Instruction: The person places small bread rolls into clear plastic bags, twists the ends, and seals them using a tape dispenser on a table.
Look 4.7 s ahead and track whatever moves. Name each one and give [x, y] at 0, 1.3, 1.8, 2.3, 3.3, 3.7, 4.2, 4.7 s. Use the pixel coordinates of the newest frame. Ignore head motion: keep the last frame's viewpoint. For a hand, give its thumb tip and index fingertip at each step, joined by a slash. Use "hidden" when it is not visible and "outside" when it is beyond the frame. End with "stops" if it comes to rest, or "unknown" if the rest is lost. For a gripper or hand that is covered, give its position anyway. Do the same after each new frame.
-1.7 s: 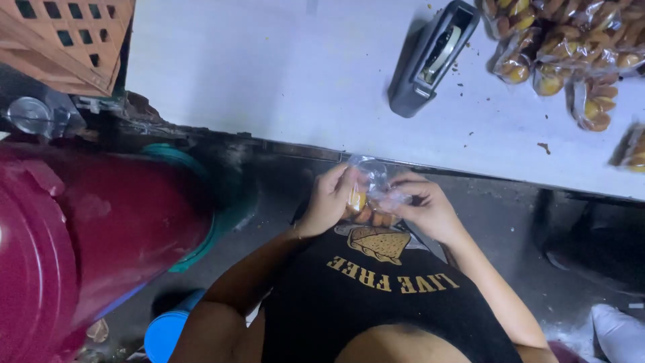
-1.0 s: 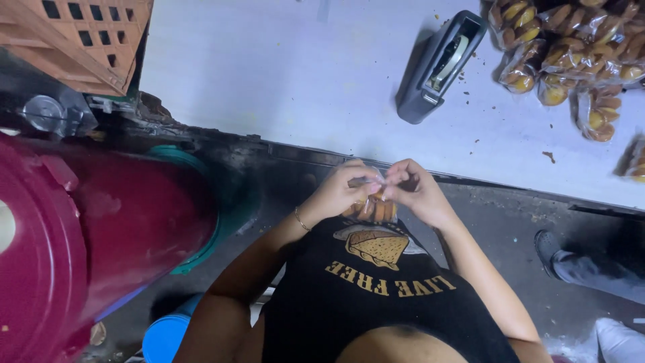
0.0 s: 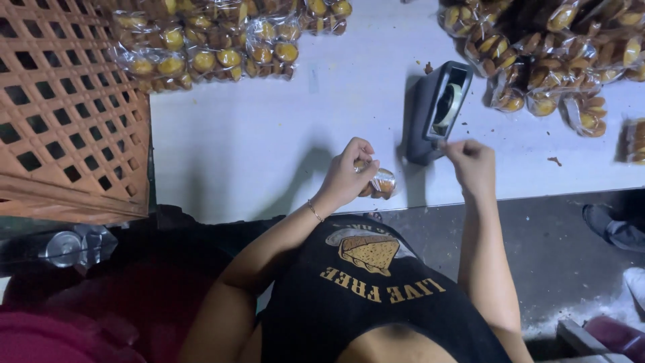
clear bag of bread rolls: hidden [370, 117] [431, 240] [434, 245] [395, 191] [371, 173] [347, 182] hidden
left hand: [377, 164]/[370, 153] [353, 114]/[351, 115] [445, 210]/[433, 205] [435, 232]/[433, 226] [388, 174]/[375, 178] [361, 150]/[356, 142] outside [374, 117]/[370, 118]
right hand: [442, 142]/[447, 151] [403, 160]/[435, 120] [442, 230]/[441, 228] [435, 215]/[437, 210] [439, 129]/[442, 138] [379, 167]/[377, 166] [354, 176]/[358, 167] [409, 160]/[440, 112]

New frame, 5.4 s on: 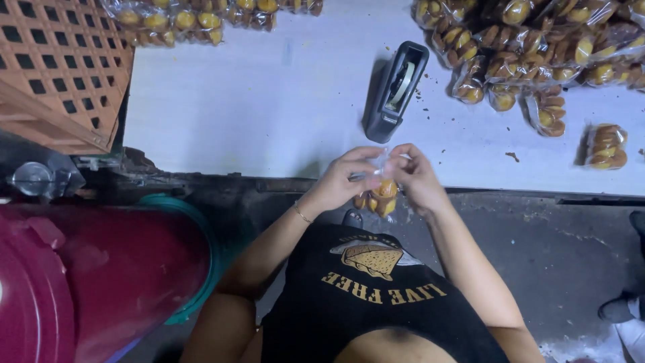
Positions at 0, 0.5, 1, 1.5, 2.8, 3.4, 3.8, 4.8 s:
clear bag of bread rolls: [377, 196] [358, 212] [344, 168] [324, 132] hidden hidden hidden hidden
clear bag of bread rolls: hidden hidden hidden hidden [348, 125] [375, 207] [365, 214] [328, 147]
left hand: [384, 185]/[381, 177] [358, 210]/[353, 186] [339, 154]/[327, 158] [315, 113]/[313, 103] [321, 95]/[323, 100] [380, 195]/[373, 193] [373, 199]/[370, 192] [321, 130]/[318, 120]
right hand: [381, 171]/[388, 155] [359, 207]/[359, 208] [393, 122]/[411, 115] [341, 128]/[338, 135] [371, 102]/[381, 94] [381, 181]/[376, 175] [376, 205]/[375, 183] [389, 130]/[402, 139]

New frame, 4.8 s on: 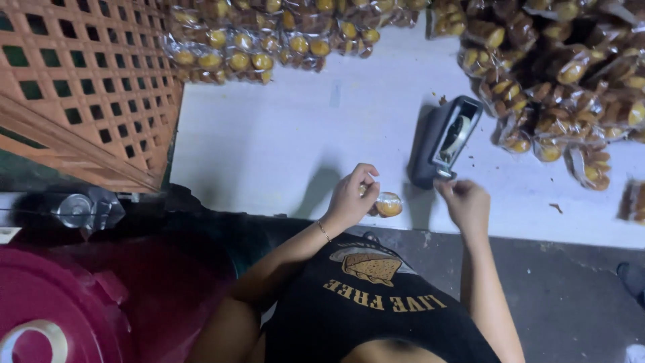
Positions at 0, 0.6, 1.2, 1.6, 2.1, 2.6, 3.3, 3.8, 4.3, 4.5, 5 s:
clear bag of bread rolls: [384, 204] [364, 175] hidden hidden hidden hidden hidden hidden hidden hidden hidden
clear bag of bread rolls: [249, 67] [249, 67] [356, 141] [424, 229] [434, 268] [411, 261] [386, 194] [369, 175] [363, 198] [546, 109] hidden
clear bag of bread rolls: hidden hidden hidden hidden hidden hidden hidden hidden outside [289, 40] [413, 247]
left hand: [376, 187]/[375, 176] [359, 157]/[355, 152] [339, 126]/[340, 125] [422, 197]/[410, 194] [446, 259]/[444, 252] [412, 259]/[408, 254] [379, 176]/[366, 181] [367, 164]/[364, 159] outside [259, 23]/[258, 33] [424, 218]/[419, 215]
right hand: [437, 182]/[448, 190] [355, 173]/[365, 158] [430, 165]/[459, 130] [427, 224]/[431, 218] [439, 244]/[439, 224] [422, 259]/[423, 258] [444, 192]/[448, 195] [371, 154]/[378, 156] [371, 195]/[372, 182] [523, 162]/[567, 150] [428, 244]/[418, 235]

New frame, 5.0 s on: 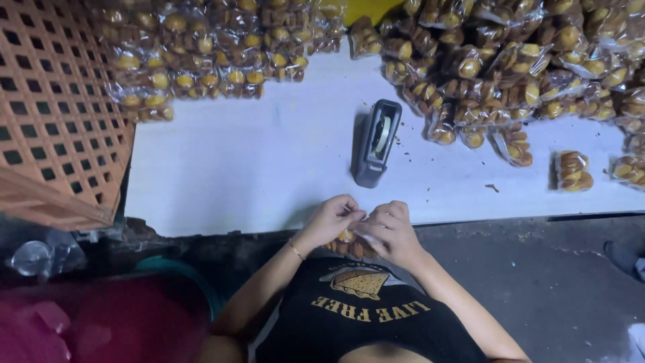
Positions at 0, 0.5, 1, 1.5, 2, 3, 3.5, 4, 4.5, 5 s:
clear bag of bread rolls: [353, 242] [373, 267] [365, 263] [332, 206] [312, 185] hidden hidden hidden hidden hidden
clear bag of bread rolls: [145, 106] [145, 106] [145, 106] [145, 106] [145, 106] [328, 205] [378, 241] [376, 262] [357, 263] [334, 215]
left hand: [363, 215]/[358, 213] [376, 252]/[374, 250] [363, 247]/[357, 245] [323, 191]/[315, 187] [310, 176]/[307, 175] [320, 185]/[316, 181] [361, 206]/[354, 205] [381, 249]/[380, 244] [354, 260]/[349, 258] [325, 198]/[317, 195]
right hand: [361, 235]/[353, 229] [378, 245]/[380, 231] [366, 240]/[368, 251] [373, 177]/[382, 181] [312, 166]/[322, 160] [346, 201]/[389, 156] [388, 227]/[389, 222] [388, 226]/[383, 221] [360, 257]/[360, 258] [382, 153]/[385, 167]

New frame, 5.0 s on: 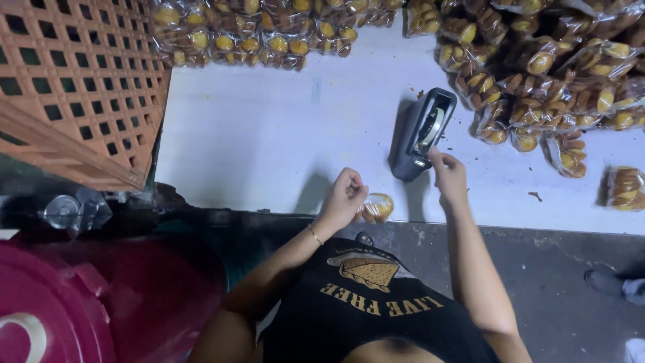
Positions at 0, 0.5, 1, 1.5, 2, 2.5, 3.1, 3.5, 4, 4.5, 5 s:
clear bag of bread rolls: [375, 208] [354, 178] [315, 179] [598, 64] hidden hidden hidden hidden hidden hidden hidden
clear bag of bread rolls: hidden hidden hidden [226, 56] [409, 211] [410, 255] [396, 248] [382, 240] [362, 192] [357, 168] [337, 183]
left hand: [366, 189]/[358, 184] [347, 159]/[344, 153] [180, 28]/[177, 13] [222, 43]/[211, 40] [400, 184]/[397, 185] [417, 229]/[417, 224] [408, 237]/[402, 226] [387, 225]/[379, 226] [356, 175]/[349, 169] [356, 165]/[351, 159] outside
right hand: [431, 148]/[430, 161] [365, 173]/[362, 170] [322, 178]/[326, 172] [559, 138]/[586, 145] [441, 186]/[451, 178] [418, 237]/[423, 237] [406, 234]/[404, 223] [390, 224]/[386, 231] [422, 180]/[434, 186] [361, 148]/[368, 144] [339, 184]/[346, 172]

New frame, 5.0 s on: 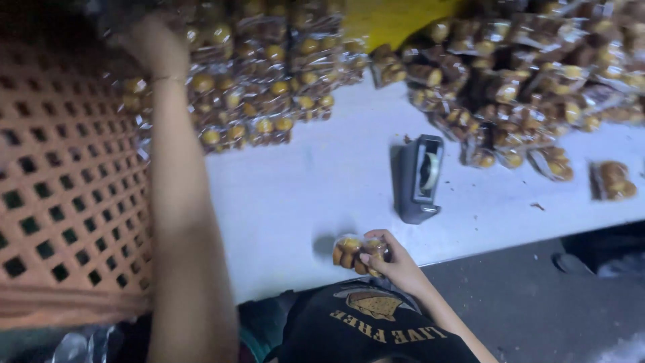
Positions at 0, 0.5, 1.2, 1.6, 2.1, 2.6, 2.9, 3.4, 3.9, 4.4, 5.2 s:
clear bag of bread rolls: hidden [402, 212] [456, 281] [453, 318] [425, 279] [399, 288] [398, 271] [373, 241] [343, 231] [508, 138] hidden
clear bag of bread rolls: hidden hidden hidden hidden hidden hidden hidden hidden hidden [273, 113] [448, 311]
left hand: [173, 28]/[180, 23] [378, 184]/[373, 188] [453, 282]/[442, 278] [458, 284]/[453, 281] [425, 276]/[427, 270] [394, 286]/[390, 282] [390, 258]/[379, 261] [363, 229]/[354, 229] [335, 190]/[337, 186] [257, 103]/[245, 108] [442, 279]/[443, 282]
right hand: [363, 256]/[364, 240] [420, 244]/[451, 185] [482, 267]/[484, 242] [489, 329]/[459, 312] [418, 256]/[418, 231] [402, 281]/[403, 279] [408, 238]/[418, 230] [410, 229]/[417, 233] [342, 243]/[350, 218] [517, 176]/[543, 160] [451, 297]/[451, 292]

